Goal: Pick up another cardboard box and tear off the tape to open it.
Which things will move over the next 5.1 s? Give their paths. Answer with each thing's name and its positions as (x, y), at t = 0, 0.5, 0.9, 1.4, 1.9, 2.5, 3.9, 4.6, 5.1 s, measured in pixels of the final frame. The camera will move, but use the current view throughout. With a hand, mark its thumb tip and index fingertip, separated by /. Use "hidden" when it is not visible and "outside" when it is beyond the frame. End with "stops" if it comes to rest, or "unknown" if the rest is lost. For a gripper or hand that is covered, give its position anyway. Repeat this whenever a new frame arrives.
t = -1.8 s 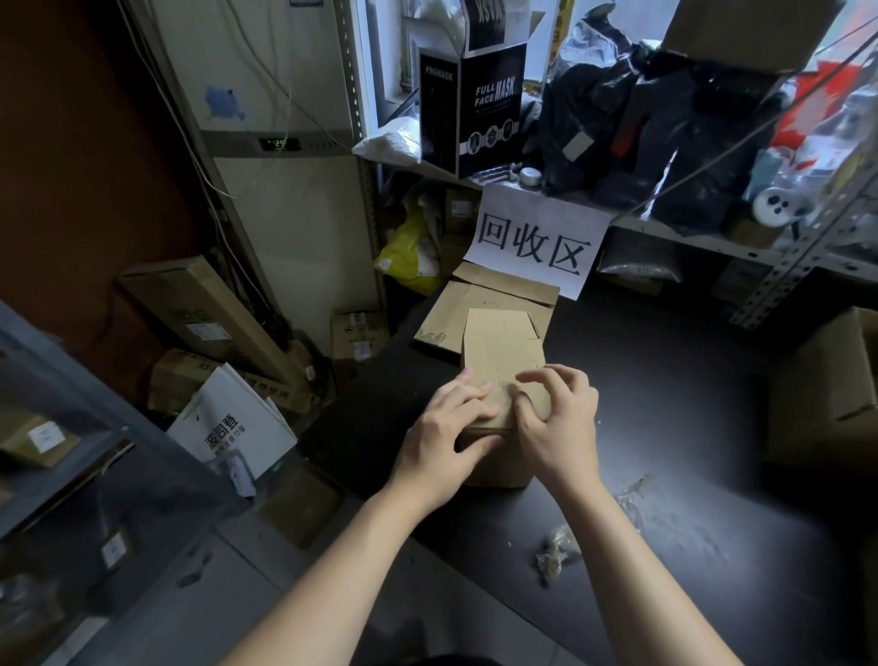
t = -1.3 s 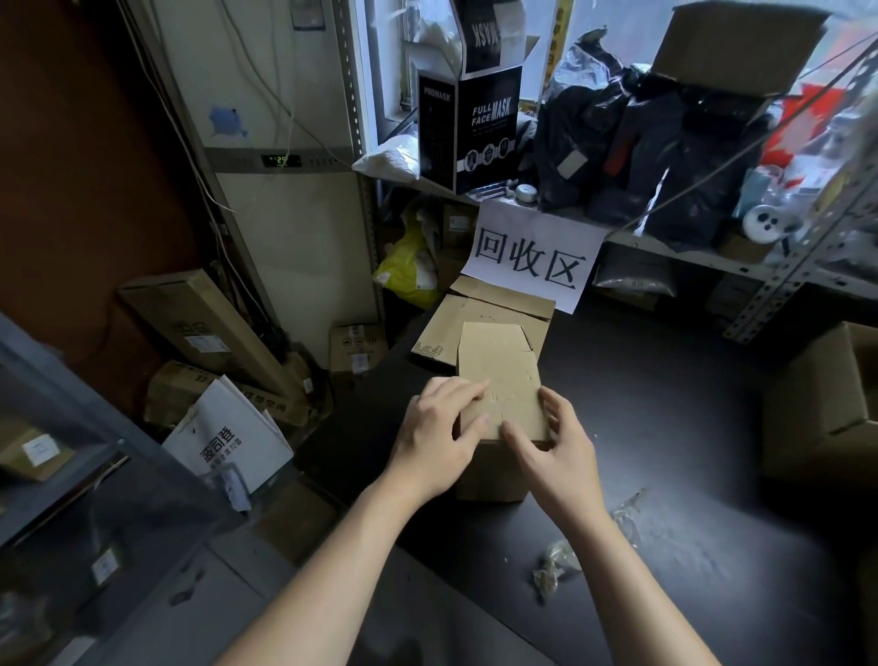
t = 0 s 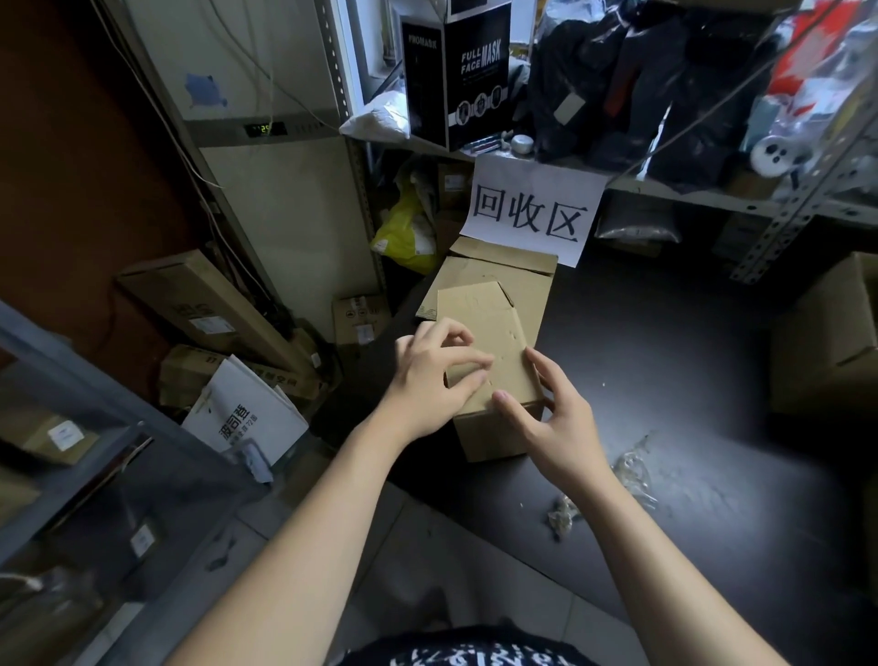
small brown cardboard box: (490, 371) (496, 374) (501, 377) (501, 371) (491, 367) (478, 371) (452, 379) stops
left hand: (485, 371)/(492, 364) (496, 412)/(474, 369) (503, 422)/(478, 372) (502, 412)/(482, 360) (503, 411)/(487, 361) (483, 417)/(465, 368) (447, 424)/(424, 378) (429, 387)/(435, 370) (450, 377)/(459, 382)
right hand: (497, 393)/(525, 349) (519, 392)/(515, 356) (528, 385)/(512, 371) (528, 374)/(519, 362) (534, 378)/(522, 373) (515, 374)/(508, 374) (478, 382)/(474, 386) (462, 400)/(477, 364) (462, 401)/(478, 362)

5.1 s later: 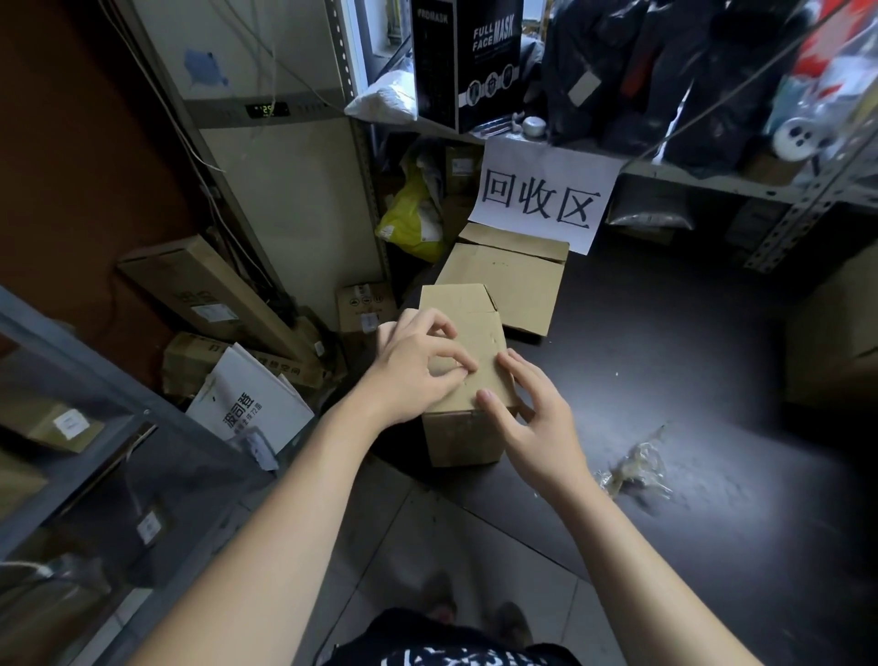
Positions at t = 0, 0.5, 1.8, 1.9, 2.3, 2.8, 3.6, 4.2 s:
small brown cardboard box: (465, 373) (464, 375) (464, 375) (465, 376) (466, 378) (472, 380) (484, 391) (492, 383)
strip of clear tape: hidden hidden hidden hidden hidden hidden (529, 378) (550, 346)
left hand: (469, 367)/(479, 372) (472, 365)/(475, 372) (479, 364)/(476, 369) (480, 362)/(477, 370) (478, 362)/(479, 367) (487, 366)/(487, 376) (516, 398)/(504, 352) (520, 355)/(494, 325)
right hand: (481, 391)/(497, 352) (480, 389)/(495, 350) (481, 386)/(499, 352) (481, 387)/(499, 352) (487, 386)/(503, 354) (501, 385)/(496, 360) (537, 368)/(530, 370) (571, 351)/(562, 349)

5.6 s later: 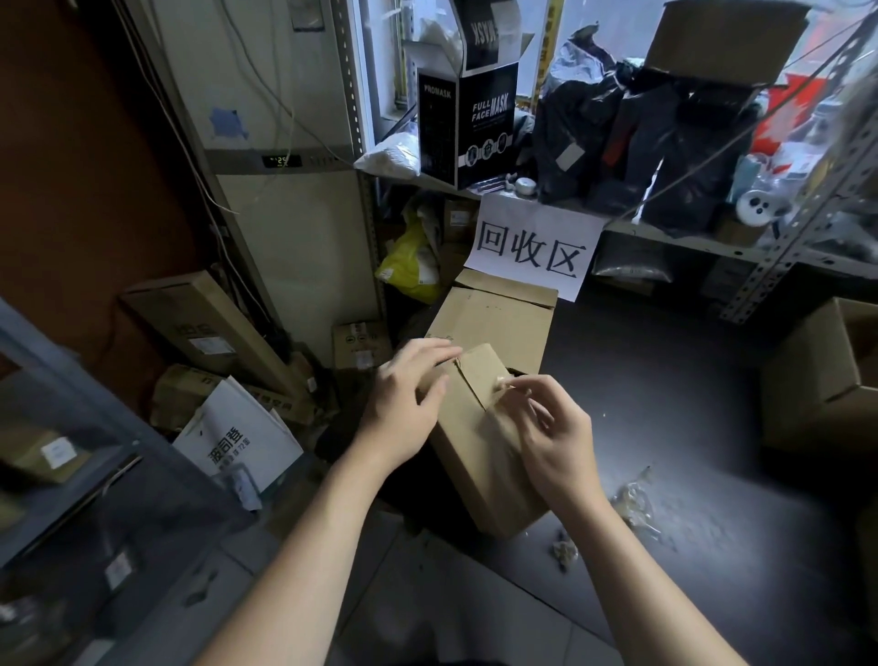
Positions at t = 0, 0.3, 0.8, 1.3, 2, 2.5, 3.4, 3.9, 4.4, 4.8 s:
small brown cardboard box: (480, 437) (489, 455) (499, 446) (503, 445) (514, 443) (519, 447) (503, 438) (494, 371) (501, 388) (498, 386)
strip of clear tape: (502, 391) (510, 409) (549, 442) (563, 443) (660, 497) (620, 524) hidden hidden hidden hidden
left hand: (445, 376)/(458, 354) (476, 411)/(480, 391) (473, 402)/(478, 389) (523, 433)/(510, 405) (520, 425)/(504, 402) (523, 427)/(505, 402) (463, 396)/(433, 379) (494, 398)/(486, 367) (498, 407)/(484, 395) (499, 404)/(487, 393)
right hand: (507, 400)/(505, 392) (521, 395)/(527, 362) (565, 426)/(565, 414) (585, 449)/(559, 415) (661, 497)/(660, 480) (628, 530)/(619, 519) (552, 420)/(553, 395) (519, 404)/(548, 355) (522, 416)/(527, 392) (521, 416)/(532, 403)

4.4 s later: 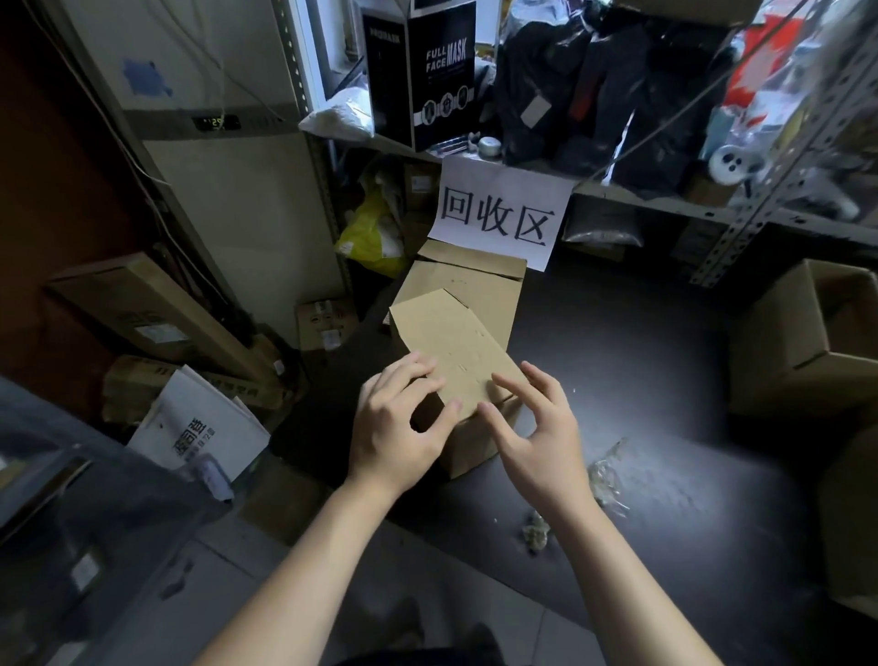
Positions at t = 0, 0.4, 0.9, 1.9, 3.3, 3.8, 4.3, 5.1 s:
left hand: (455, 399)/(442, 384) (456, 395)/(444, 382) (468, 395)/(450, 383) (481, 387)/(453, 378) (477, 387)/(453, 380) (481, 388)/(455, 368) (467, 395)/(456, 365) (495, 431)/(486, 397)
right hand: (483, 406)/(488, 379) (481, 406)/(493, 391) (493, 412)/(503, 406) (496, 401)/(508, 379) (498, 403)/(499, 403) (494, 400)/(500, 380) (482, 403)/(491, 385) (515, 404)/(504, 383)

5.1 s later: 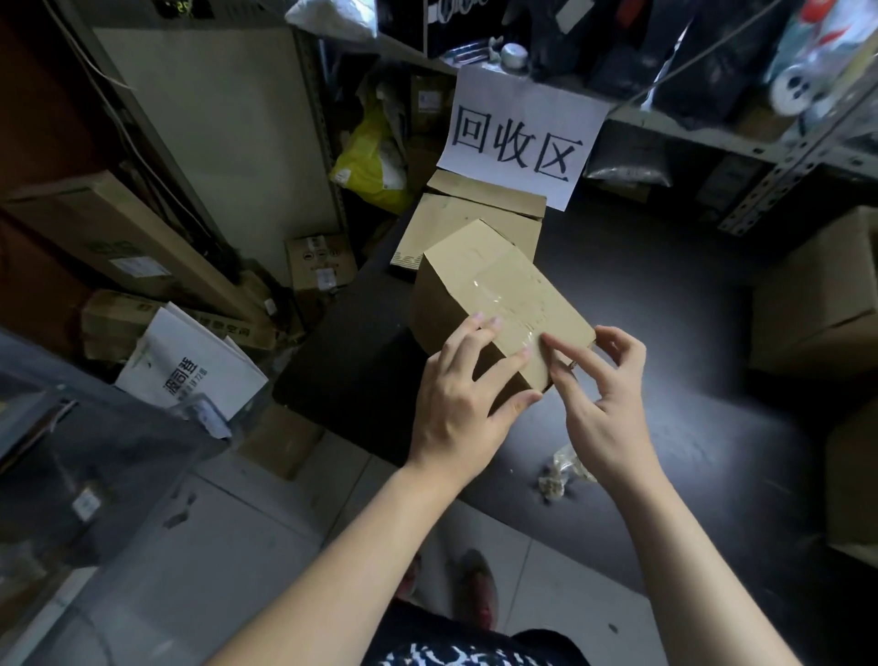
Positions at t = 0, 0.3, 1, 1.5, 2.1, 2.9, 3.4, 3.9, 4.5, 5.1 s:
small brown cardboard box: (498, 313) (503, 315) (501, 317) (474, 326) (440, 336) (441, 332) (440, 329) (467, 322) (482, 312) (474, 305)
left hand: (529, 387)/(519, 351) (537, 391)/(530, 358) (506, 362)/(502, 355) (482, 354)/(483, 352) (436, 364)/(440, 363) (450, 354)/(451, 356) (438, 346)/(441, 354) (471, 346)/(479, 341) (479, 324)/(484, 327) (469, 331)/(470, 321)
right hand: (553, 360)/(544, 337) (545, 355)/(528, 326) (518, 371)/(561, 315) (489, 376)/(529, 310) (454, 387)/(488, 309) (458, 386)/(494, 309) (457, 379)/(493, 306) (483, 368)/(522, 299) (493, 351)/(539, 295) (487, 353)/(530, 295)

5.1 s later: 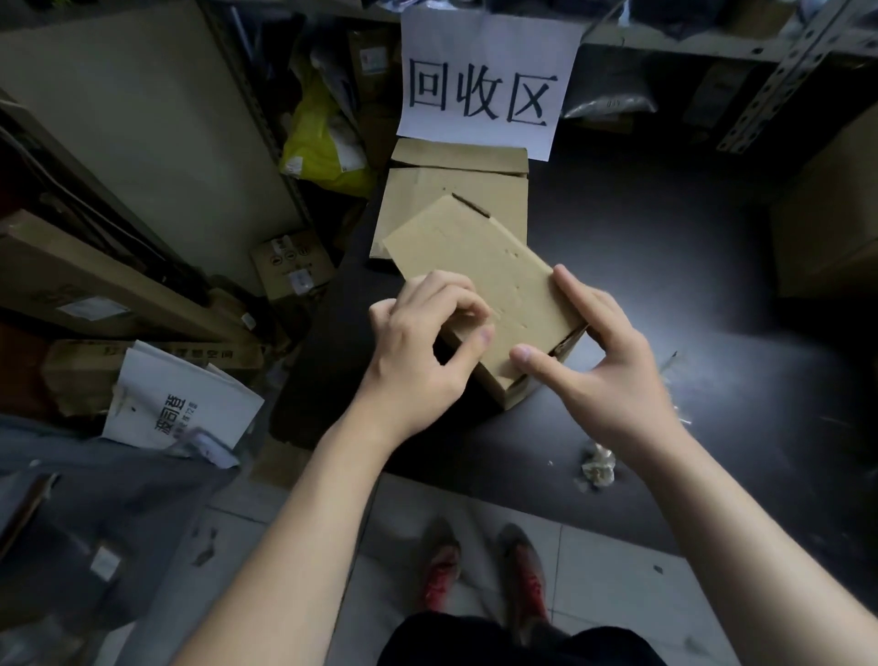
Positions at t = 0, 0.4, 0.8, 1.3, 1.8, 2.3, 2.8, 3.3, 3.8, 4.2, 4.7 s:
small brown cardboard box: (487, 298) (499, 293) (509, 286) (514, 273) (516, 274) (509, 278) (516, 282) (519, 294) (521, 298) stops
left hand: (487, 330)/(486, 318) (506, 314)/(514, 310) (519, 305)/(525, 305) (521, 293)/(530, 303) (517, 319)/(515, 291) (539, 325)/(521, 288) (553, 339)/(545, 269) (549, 339)/(537, 271) (552, 347)/(535, 275) (551, 353)/(535, 279) (549, 356)/(533, 281)
right hand: (515, 354)/(550, 272) (524, 340)/(562, 263) (541, 327)/(575, 260) (549, 324)/(582, 255) (556, 331)/(575, 305) (561, 337)/(581, 331) (575, 340)/(576, 336) (575, 347)/(578, 332) (580, 339)/(575, 349) (570, 344)/(569, 357) (566, 346)/(569, 363)

